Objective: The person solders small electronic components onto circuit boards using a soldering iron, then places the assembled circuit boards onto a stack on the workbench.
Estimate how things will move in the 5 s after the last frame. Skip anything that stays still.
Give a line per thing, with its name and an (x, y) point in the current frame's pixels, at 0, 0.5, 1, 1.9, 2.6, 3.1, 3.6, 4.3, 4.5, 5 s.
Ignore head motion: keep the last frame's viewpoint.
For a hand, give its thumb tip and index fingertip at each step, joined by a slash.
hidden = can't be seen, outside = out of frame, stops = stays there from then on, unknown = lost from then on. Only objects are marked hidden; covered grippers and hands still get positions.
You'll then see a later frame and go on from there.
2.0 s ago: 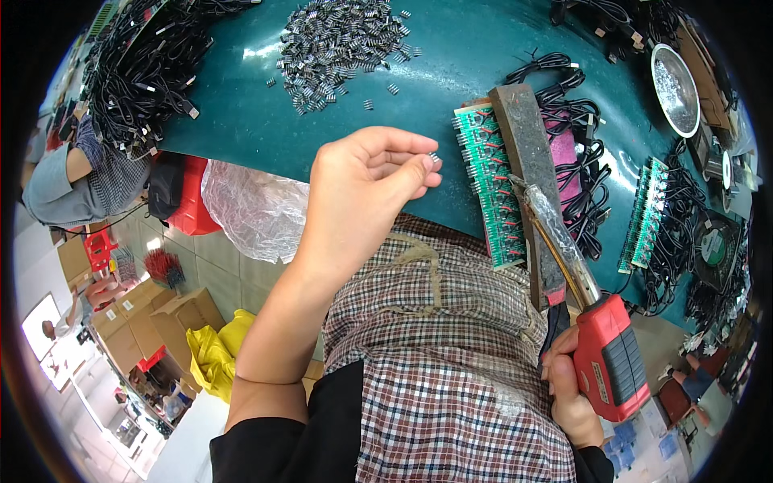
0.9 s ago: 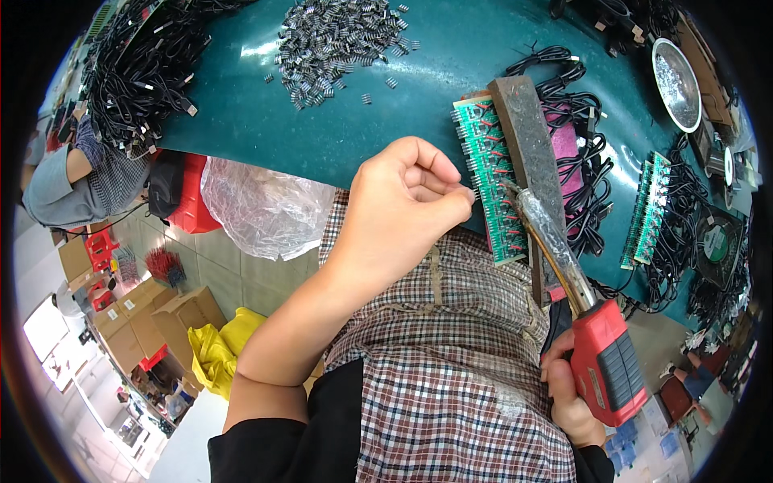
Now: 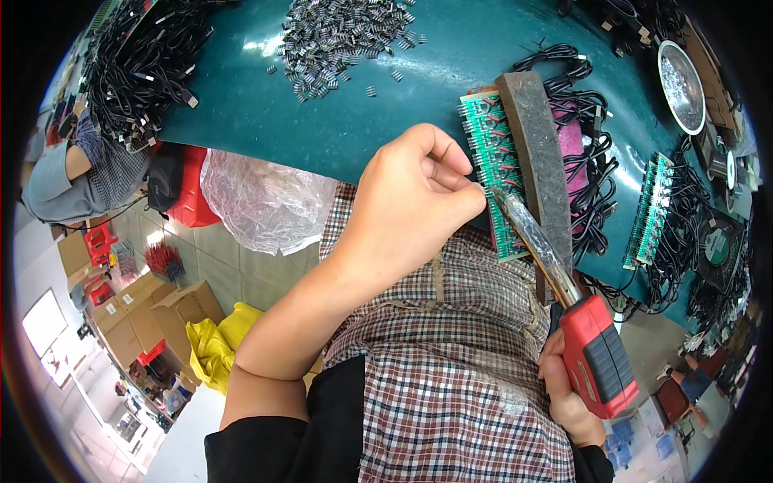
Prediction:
red soldering gun: (585, 321) (587, 325) (590, 325) (588, 322) (583, 328) (647, 331) (734, 206) (696, 312) (672, 334) (618, 343)
right hand: (533, 370)/(543, 346) (535, 371)/(545, 348) (538, 369)/(549, 348) (538, 368)/(548, 349) (533, 373)/(545, 351) (584, 355)/(588, 354) (699, 209)/(704, 201) (643, 341)/(657, 311) (607, 370)/(626, 333) (546, 380)/(578, 350)

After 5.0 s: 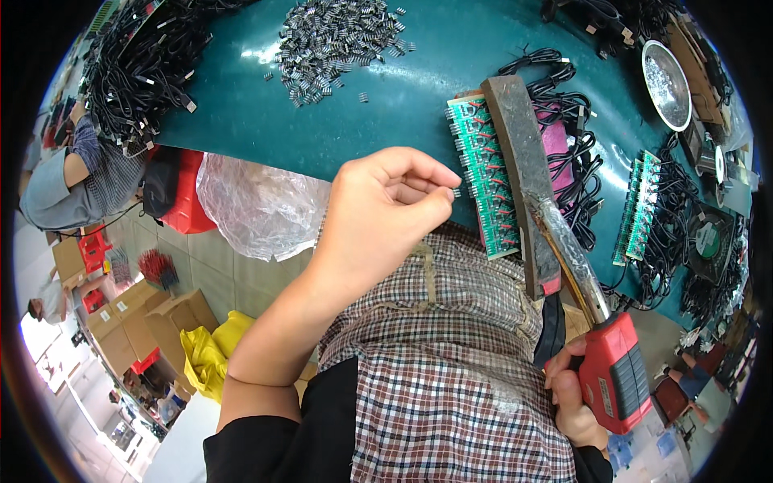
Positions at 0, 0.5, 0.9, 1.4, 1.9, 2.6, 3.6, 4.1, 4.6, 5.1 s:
red soldering gun: (611, 337) (585, 331) (581, 327) (579, 324) (577, 327) (580, 330) (593, 333) stops
small black pin connector: (457, 193) (476, 207) stops
left hand: (444, 192)/(449, 177) (466, 207)/(450, 188) (468, 206)/(449, 190) (466, 207)/(449, 187) (465, 207)/(449, 187) (465, 205)/(448, 188) (457, 189)/(442, 173) (367, 99)/(356, 99) (383, 119)/(383, 111) (447, 202)/(438, 182)
right hand: (540, 377)/(571, 346) (536, 376)/(542, 355) (534, 368)/(541, 350) (532, 370)/(541, 350) (532, 371)/(540, 352) (532, 374)/(542, 354) (540, 371)/(547, 356) stops

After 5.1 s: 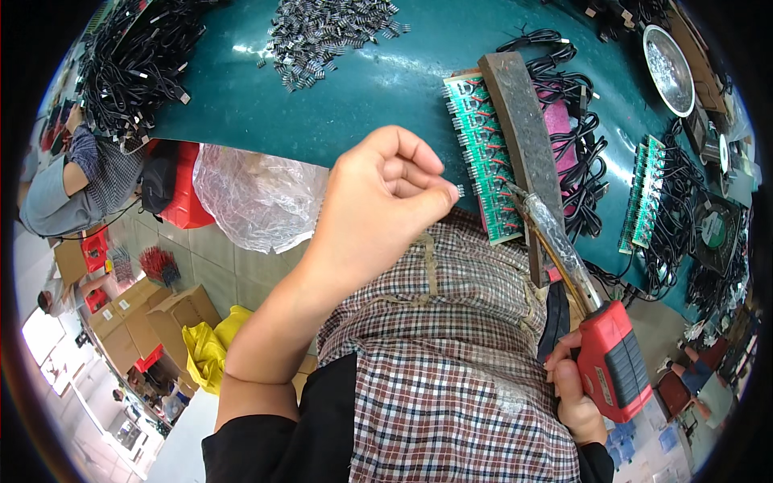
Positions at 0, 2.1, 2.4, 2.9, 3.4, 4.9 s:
red soldering gun: (604, 326) (583, 325) (584, 329) (585, 332) (592, 330) (599, 319)
small black pin connector: (460, 191) (483, 204) (483, 204) (485, 204) (485, 204) hidden
left hand: (447, 185)/(437, 165) (470, 202)/(452, 187) (470, 203)/(451, 187) (472, 200)/(451, 189) (471, 200)/(451, 189) (342, 72)/(326, 72)

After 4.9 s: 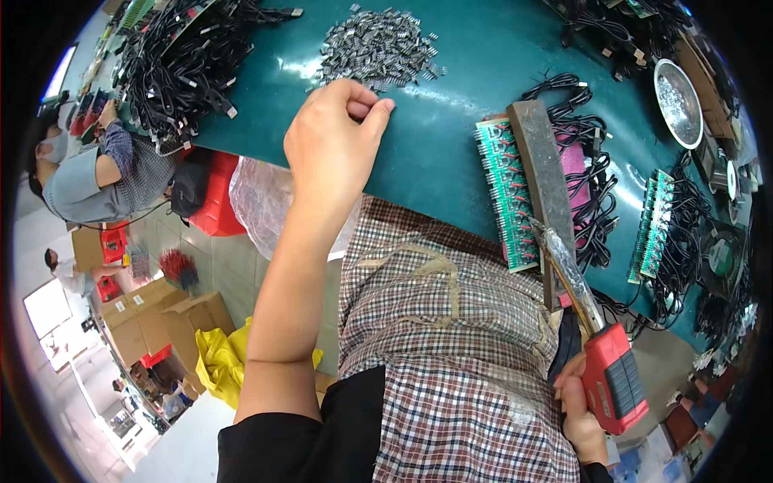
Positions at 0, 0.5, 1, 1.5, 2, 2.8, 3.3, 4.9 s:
red soldering gun: (606, 345) (536, 337) (577, 327) (591, 337) (604, 344) (620, 352) (604, 363) (595, 363)
small black pin connector: hidden hidden hidden hidden hidden (485, 222) (500, 247) (505, 247)
left hand: (383, 107)/(369, 106) (356, 102)/(334, 107) (357, 86)/(355, 82) (369, 77)/(370, 74) (385, 59)/(386, 55) (478, 220)/(478, 206) (495, 248)/(484, 237) (496, 246)/(485, 235)
right hand: (556, 384)/(560, 379) (523, 397)/(556, 365) (541, 371)/(564, 351) (553, 372)/(565, 358) (598, 371)/(600, 358) (562, 387)/(567, 379) (554, 401)/(563, 388) (545, 404)/(555, 383)

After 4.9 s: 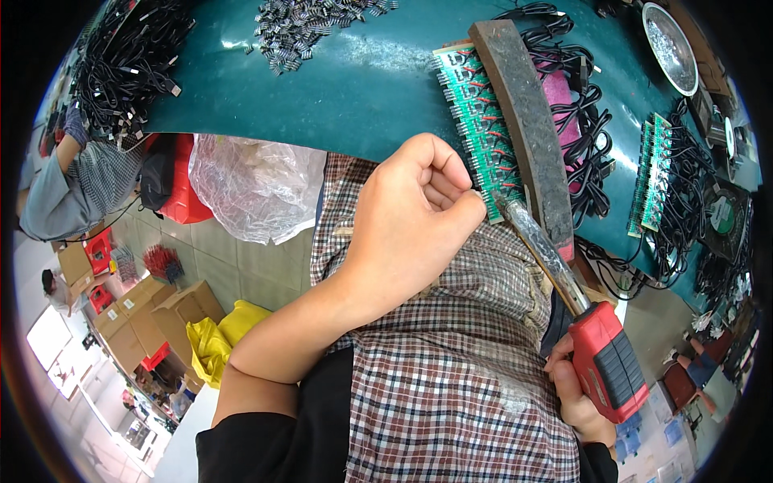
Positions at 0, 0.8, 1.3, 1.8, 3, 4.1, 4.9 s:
left hand: (472, 196)/(457, 184) (472, 195)/(457, 186) (472, 195)/(458, 187) (472, 195)/(457, 186) (473, 195)/(456, 185) (364, 84)/(357, 81) (467, 219)/(466, 201)

